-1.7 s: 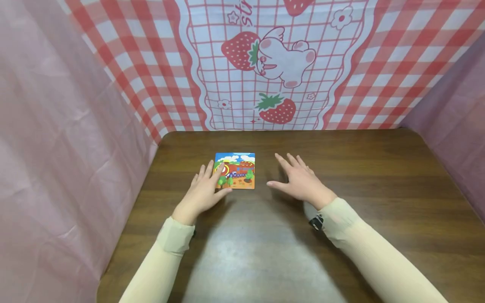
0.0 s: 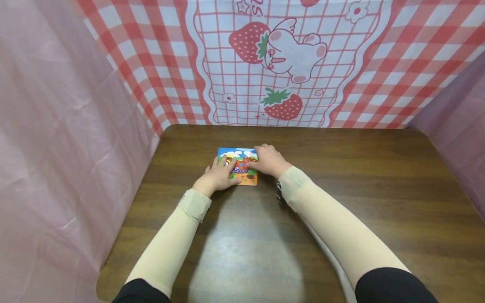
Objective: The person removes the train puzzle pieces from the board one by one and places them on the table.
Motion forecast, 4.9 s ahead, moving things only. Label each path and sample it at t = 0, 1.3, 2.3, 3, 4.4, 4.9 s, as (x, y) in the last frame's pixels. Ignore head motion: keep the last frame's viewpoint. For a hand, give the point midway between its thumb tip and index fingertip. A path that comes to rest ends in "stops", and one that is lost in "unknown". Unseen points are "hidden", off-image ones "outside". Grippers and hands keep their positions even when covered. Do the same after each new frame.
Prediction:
right hand: (254, 157) (255, 157) (257, 152) (257, 151) (257, 155) (267, 151)

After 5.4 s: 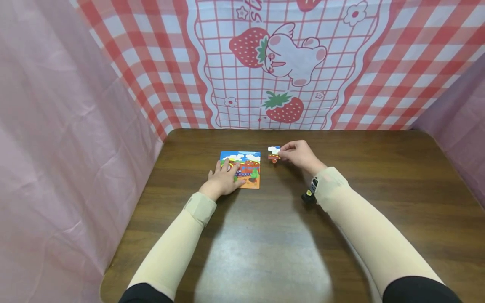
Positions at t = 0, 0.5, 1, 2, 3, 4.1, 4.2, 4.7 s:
red and white corner puzzle piece: (274, 154) (291, 154) (310, 156) (327, 162) stops
right hand: (283, 153) (300, 153) (319, 155) (335, 161) stops

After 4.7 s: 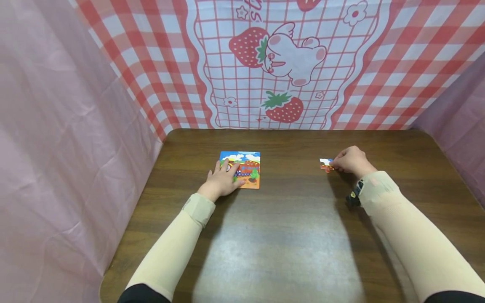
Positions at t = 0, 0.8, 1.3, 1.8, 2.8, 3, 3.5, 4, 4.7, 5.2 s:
right hand: (335, 165) (313, 155) (278, 154) (255, 157) (249, 161) (250, 161) (251, 157) stops

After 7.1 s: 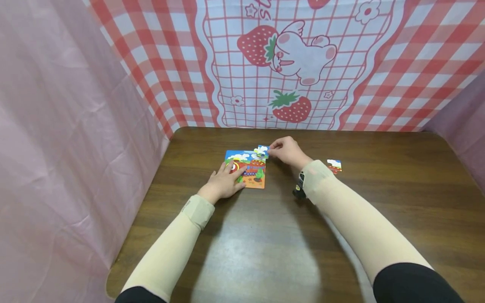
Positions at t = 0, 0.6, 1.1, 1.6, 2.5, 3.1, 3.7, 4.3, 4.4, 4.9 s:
blue, white and green puzzle piece: (261, 151) (280, 149) (298, 150) (310, 153) (314, 161) stops
right hand: (273, 151) (292, 149) (309, 150) (321, 152) (322, 159) (322, 159) (321, 160) (319, 156) (317, 155) (295, 151)

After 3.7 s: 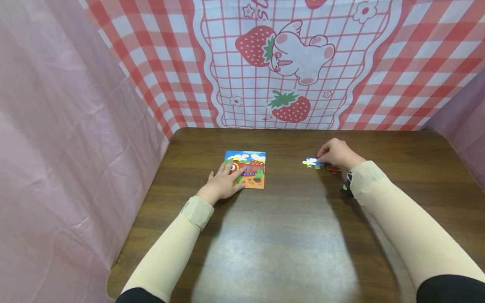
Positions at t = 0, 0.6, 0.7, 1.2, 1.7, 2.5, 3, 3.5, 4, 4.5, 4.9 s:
right hand: (320, 160) (319, 156) (316, 155) (294, 151) (268, 152) (245, 155) (242, 155) stops

